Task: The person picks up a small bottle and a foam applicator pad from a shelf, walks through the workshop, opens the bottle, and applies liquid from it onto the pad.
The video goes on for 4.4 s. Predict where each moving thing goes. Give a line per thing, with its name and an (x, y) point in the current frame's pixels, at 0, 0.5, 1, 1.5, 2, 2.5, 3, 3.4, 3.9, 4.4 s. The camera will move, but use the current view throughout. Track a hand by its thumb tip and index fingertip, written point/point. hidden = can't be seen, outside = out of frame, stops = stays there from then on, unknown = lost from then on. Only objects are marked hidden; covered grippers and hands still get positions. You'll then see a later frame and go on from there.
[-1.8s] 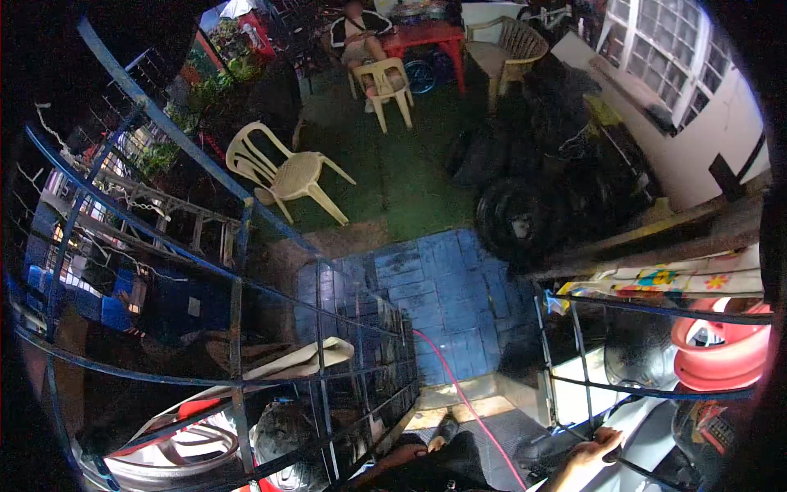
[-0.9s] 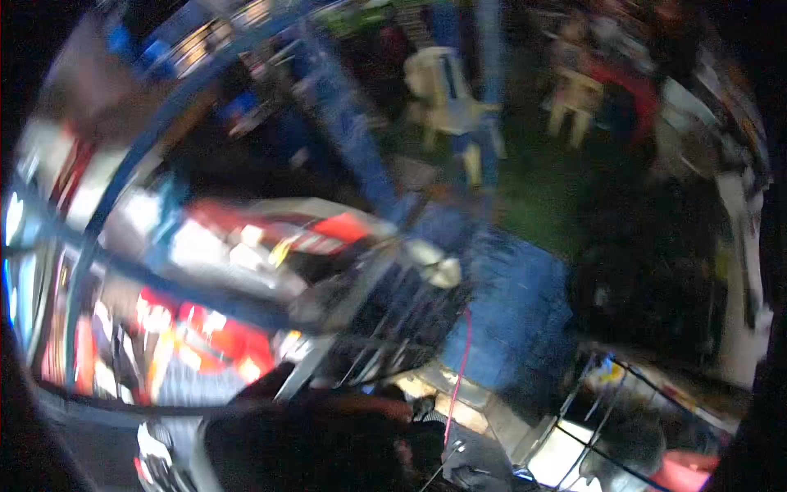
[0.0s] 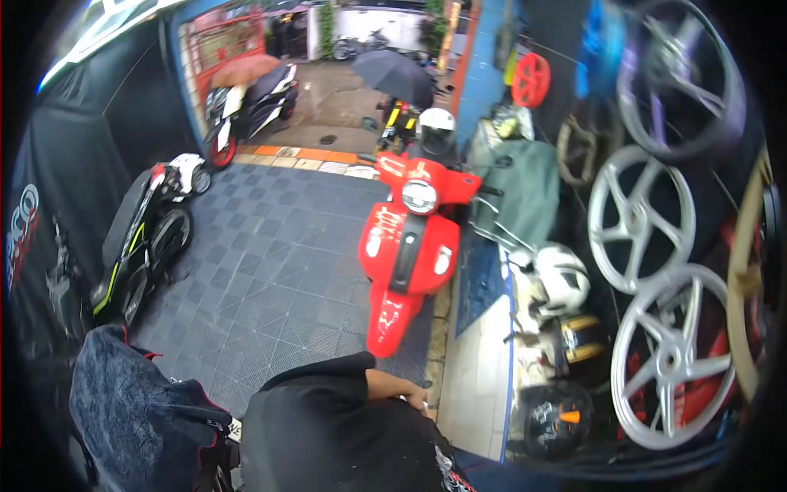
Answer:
small bottle with white cap and blue label: hidden (330, 357) (311, 301) (297, 249) hidden hidden hidden (444, 425) hidden hidden
round black foam applicator pad: hidden hidden (360, 299) (369, 361) (436, 449) (455, 486) (457, 487) hidden hidden hidden
left hand: (426, 418)/(420, 410) (333, 347)/(329, 355) (278, 284)/(273, 291) (303, 263)/(299, 266) (354, 366)/(350, 364) (397, 425)/(387, 412) (403, 424)/(396, 410) (440, 435)/(434, 420) (468, 426)/(464, 417) (519, 453)/(512, 446)
right hand: (458, 421)/(455, 425) (407, 352)/(408, 360) (352, 295)/(361, 302) (371, 353)/(374, 357) (448, 447)/(451, 448) (467, 484)/(465, 486) (470, 486)/(468, 486) (460, 483)/(453, 481) outside outside

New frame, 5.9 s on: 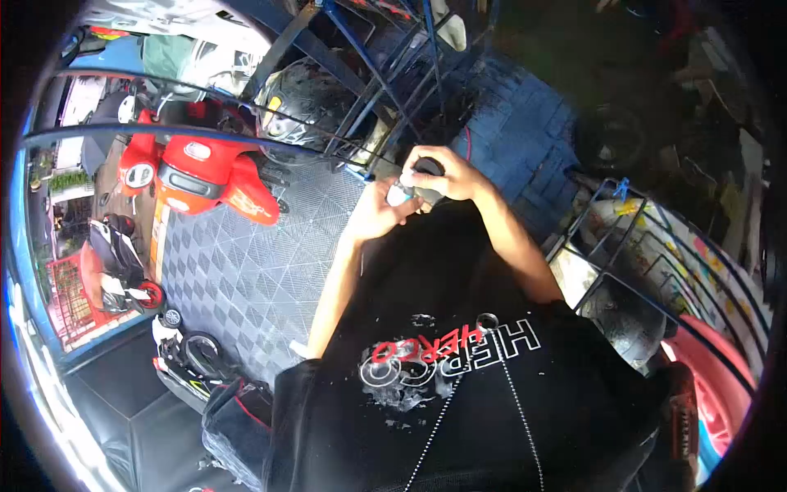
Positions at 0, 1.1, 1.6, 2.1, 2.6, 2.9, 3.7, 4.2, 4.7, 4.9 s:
small bottle with white cap and blue label: (398, 194) (367, 229) (375, 216) (376, 210) (443, 167) (452, 143) (393, 184) (320, 246) (281, 252) (270, 236)
round black foam applicator pad: (428, 180) (381, 221) (387, 211) (392, 203) (471, 123) (490, 106) (410, 176) (323, 259) (275, 256) (259, 242)
left hand: (421, 201)/(413, 197) (351, 199)/(370, 203) (353, 191)/(375, 184) (359, 183)/(384, 175) (444, 137)/(457, 162) (456, 119)/(469, 134) (391, 156)/(409, 156) (310, 217)/(339, 209) (269, 218)/(292, 212) (258, 207)/(283, 202)
right hand: (408, 181)/(410, 175) (378, 258)/(348, 183) (392, 241)/(361, 180) (394, 237)/(371, 169) (459, 118)/(460, 108) (475, 100)/(475, 89) (397, 204)/(392, 138) (317, 279)/(297, 224) (281, 276)/(253, 232) (264, 265)/(239, 223)

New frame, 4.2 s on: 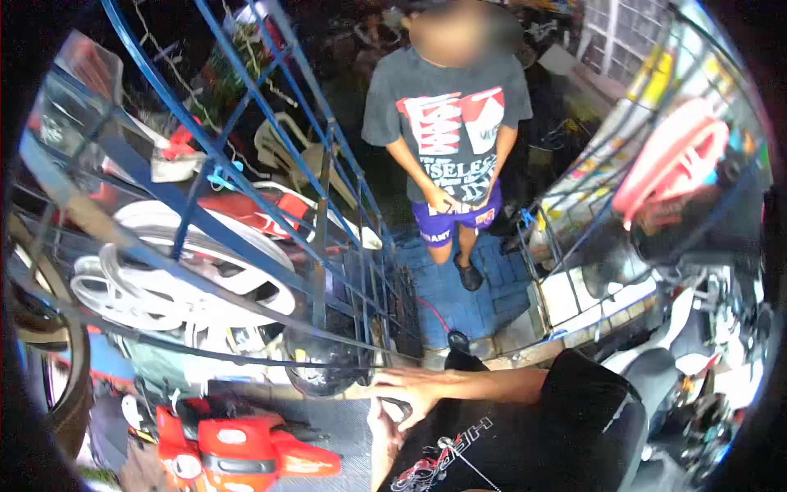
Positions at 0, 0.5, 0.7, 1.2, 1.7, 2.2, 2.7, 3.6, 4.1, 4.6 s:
small bottle with white cap and blue label: (391, 411) (365, 438) (349, 435) (303, 427) outside outside outside outside hidden hidden
round black foam applicator pad: (400, 407) (364, 435) (344, 434) (303, 446) outside outside outside hidden hidden hidden
left hand: (371, 394)/(387, 382) (342, 417)/(357, 405) (328, 416)/(345, 405) (297, 403)/(315, 400) outside outside outside outside unknown
right hand: (405, 425)/(368, 394) (377, 449)/(337, 424) (358, 451)/(322, 425) (294, 461)/(287, 427) outside outside outside unknown

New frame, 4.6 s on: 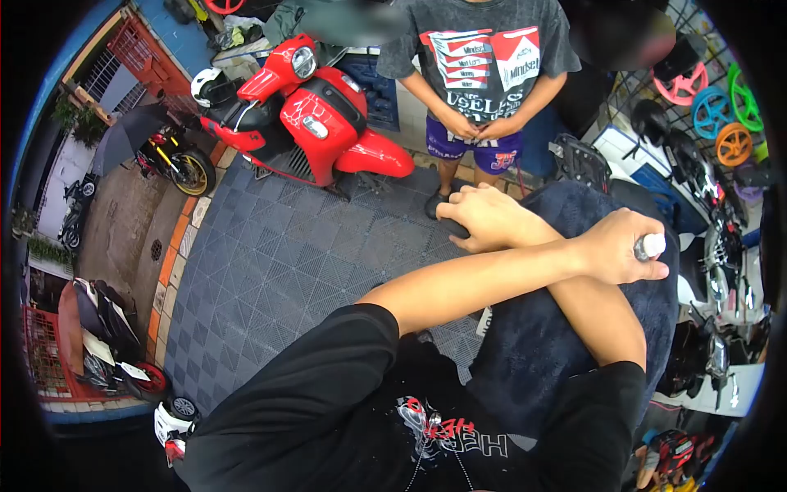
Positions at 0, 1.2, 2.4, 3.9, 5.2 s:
small bottle with white cap and blue label: (648, 247) (266, 147) (273, 112) (251, 97) (263, 101)
round black foam applicator pad: hidden (276, 147) (285, 125) (290, 126) (263, 108)
left hand: (661, 278)/(646, 257) (258, 129)/(285, 115) (248, 103)/(294, 90) (237, 92)/(252, 85) (256, 100)/(282, 95)
right hand: (461, 237)/(451, 217) (279, 163)/(260, 130) (272, 148)/(280, 105) (278, 141)/(288, 107) (256, 120)/(262, 95)

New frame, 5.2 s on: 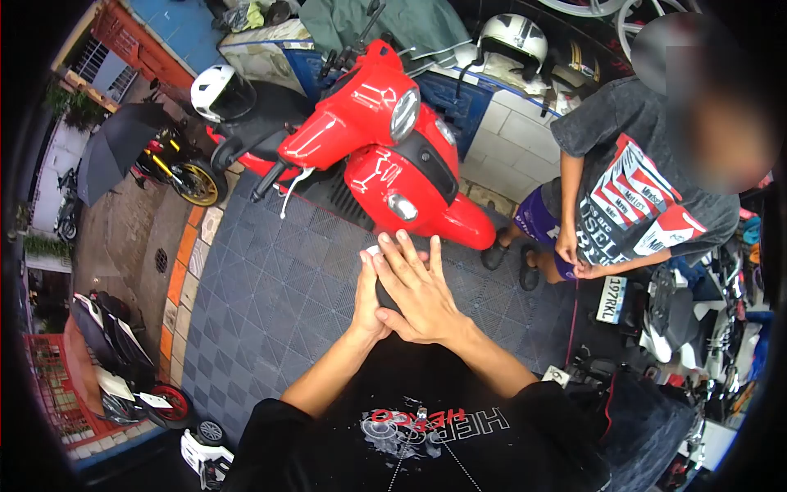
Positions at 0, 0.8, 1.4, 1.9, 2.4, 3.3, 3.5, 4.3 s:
small bottle with white cap and blue label: (373, 253) (370, 66) (394, 76) (396, 81) (398, 58) (352, 216) (339, 237) hidden
round black foam applicator pad: (389, 293) (388, 69) (419, 72) (407, 71) (415, 83) (371, 240) (358, 255) (337, 250)
left hand: (359, 254)/(404, 238) (361, 35)/(387, 52) (372, 44)/(413, 50) (386, 47)/(411, 57) (380, 44)/(429, 64) (364, 216)/(372, 209) (350, 237)/(359, 235) (343, 246)/(370, 228)
right hand: (376, 313)/(378, 255) (435, 235)/(451, 170) (403, 111)/(409, 75) (409, 97)/(422, 64) (412, 111)/(414, 80) (377, 262)/(366, 232) (366, 276)/(353, 247) (333, 267)/(347, 213)

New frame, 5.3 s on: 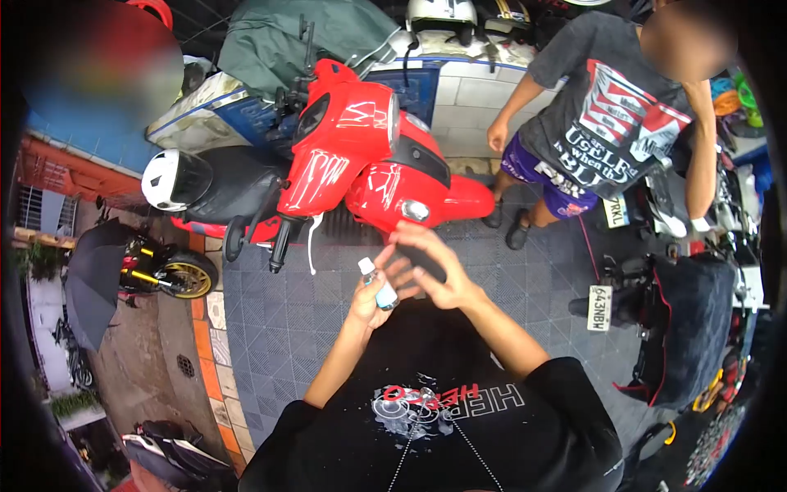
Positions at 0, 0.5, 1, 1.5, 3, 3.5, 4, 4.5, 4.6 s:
small bottle with white cap and blue label: (379, 285) (361, 259) (393, 324) (304, 278) (297, 247) (390, 372) (396, 366) (450, 378) (449, 377)
round black foam applicator pad: (407, 283) (424, 223) (352, 230) (319, 240) (471, 452) (400, 372) (410, 359) (464, 376) (464, 376)
left hand: (377, 272)/(394, 247) (377, 262)/(376, 251) (402, 326)/(402, 322) (326, 282)/(322, 277) (318, 253)/(316, 254) (393, 383)/(396, 368) (385, 376)/(395, 354) (426, 180)/(403, 147) (429, 169)/(407, 136)
right hand: (414, 278)/(398, 241) (416, 231)/(409, 212) (345, 231)/(339, 216) (328, 241)/(320, 222) (474, 447)/(476, 443) (396, 376)/(402, 351) (394, 358)/(403, 346) (450, 372)/(465, 363) (451, 371)/(466, 363)

